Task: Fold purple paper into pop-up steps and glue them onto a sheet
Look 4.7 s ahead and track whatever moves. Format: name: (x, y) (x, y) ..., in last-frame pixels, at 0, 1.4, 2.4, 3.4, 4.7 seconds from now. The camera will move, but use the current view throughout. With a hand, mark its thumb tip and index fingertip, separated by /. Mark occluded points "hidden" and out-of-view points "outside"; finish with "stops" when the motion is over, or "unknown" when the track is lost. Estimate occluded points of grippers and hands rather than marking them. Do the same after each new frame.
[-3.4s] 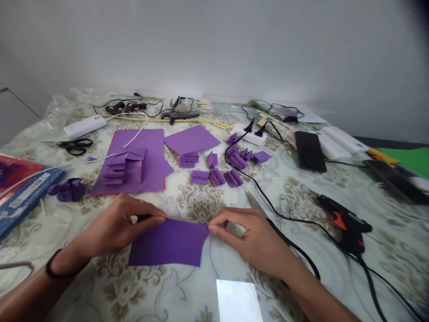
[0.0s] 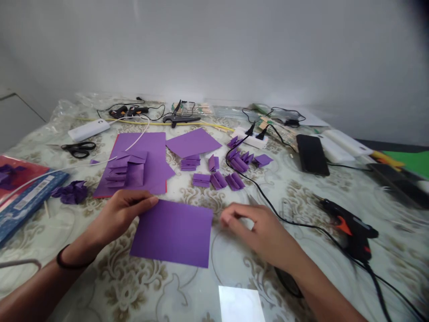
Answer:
purple paper sheet with a center crease: (174, 233) (196, 207) (189, 215) (183, 218) (197, 235)
left hand: (161, 200)/(148, 215) (163, 209)/(167, 188) (161, 204)/(165, 195) (163, 262)/(191, 228) (171, 228)/(175, 227)
right hand: (223, 215)/(222, 227) (223, 205)/(231, 220) (218, 214)/(209, 206) (215, 236)/(198, 210) (224, 237)/(220, 241)

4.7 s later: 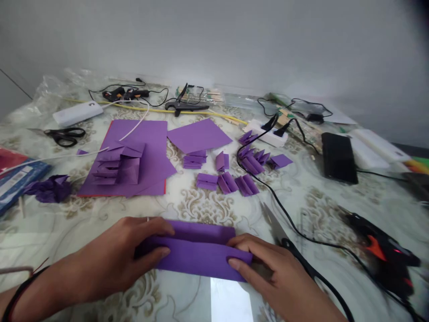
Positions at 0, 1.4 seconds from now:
left hand: (166, 244)/(171, 241) (183, 283)/(206, 267)

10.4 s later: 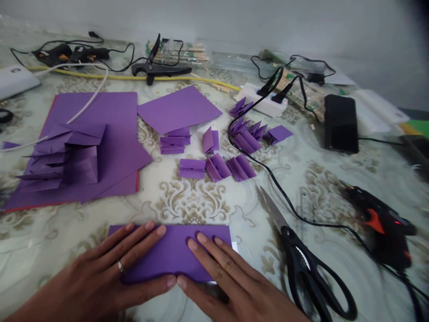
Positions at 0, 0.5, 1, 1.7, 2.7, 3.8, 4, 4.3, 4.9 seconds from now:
left hand: (139, 314)/(171, 272) outside/(165, 278) (119, 321)/(163, 282) (84, 315)/(124, 279) (131, 269)/(170, 263) (140, 277)/(179, 263) (145, 315)/(177, 276) outside/(186, 281) outside/(188, 282)
right hand: (206, 293)/(175, 276) (201, 310)/(167, 281) (189, 319)/(169, 279) outside/(206, 290) (189, 300)/(172, 268) (195, 298)/(175, 287) (210, 310)/(191, 296) outside/(209, 300) (223, 321)/(194, 285)

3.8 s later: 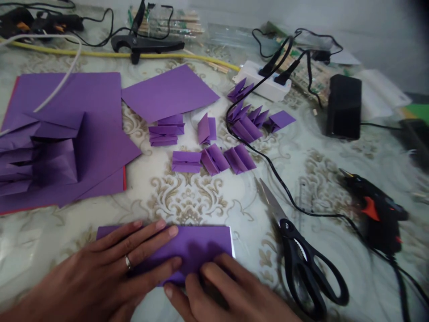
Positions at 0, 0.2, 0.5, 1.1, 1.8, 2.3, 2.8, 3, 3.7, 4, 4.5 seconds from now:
purple paper sheet with a center crease: (168, 254) (165, 253) (165, 253) (166, 251) (165, 251) (165, 254) (167, 273) (160, 316) outside (136, 321) (95, 320)
left hand: (133, 278)/(175, 263) (140, 317)/(172, 277) outside/(182, 284) outside/(184, 285) outside/(180, 285) outside/(183, 290) (146, 306)/(179, 282) outside outside (129, 301)/outside (84, 298)/outside
right hand: (191, 298)/(171, 287) (207, 311)/(187, 296) outside/(206, 299) (220, 317)/(191, 285) outside/(183, 283) outside/(218, 291) outside/(194, 279) outside outside (161, 291)/(151, 312) (237, 261)/(243, 279)

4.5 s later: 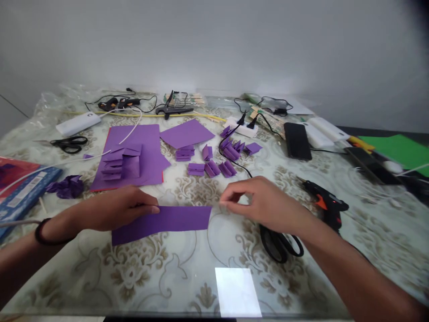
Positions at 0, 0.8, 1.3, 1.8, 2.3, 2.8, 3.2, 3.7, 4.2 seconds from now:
purple paper sheet with a center crease: (163, 222) (185, 218) (184, 218) (190, 214) (188, 216) (171, 196) (188, 196) (189, 199) (202, 197)
left hand: (161, 210)/(137, 219) (178, 209)/(169, 219) (182, 205)/(184, 210) (167, 192)/(163, 201) (180, 202)/(180, 210) (166, 187)/(164, 196) (181, 191)/(188, 193) (177, 195)/(185, 198) (141, 178)/(143, 180)
right hand: (223, 200)/(226, 209) (194, 208)/(192, 213) (192, 205)/(191, 210) (201, 200)/(203, 207) (191, 203)/(190, 207) (222, 182)/(222, 188) (193, 189)/(189, 194) (193, 196)/(189, 199) (219, 192)/(216, 199)

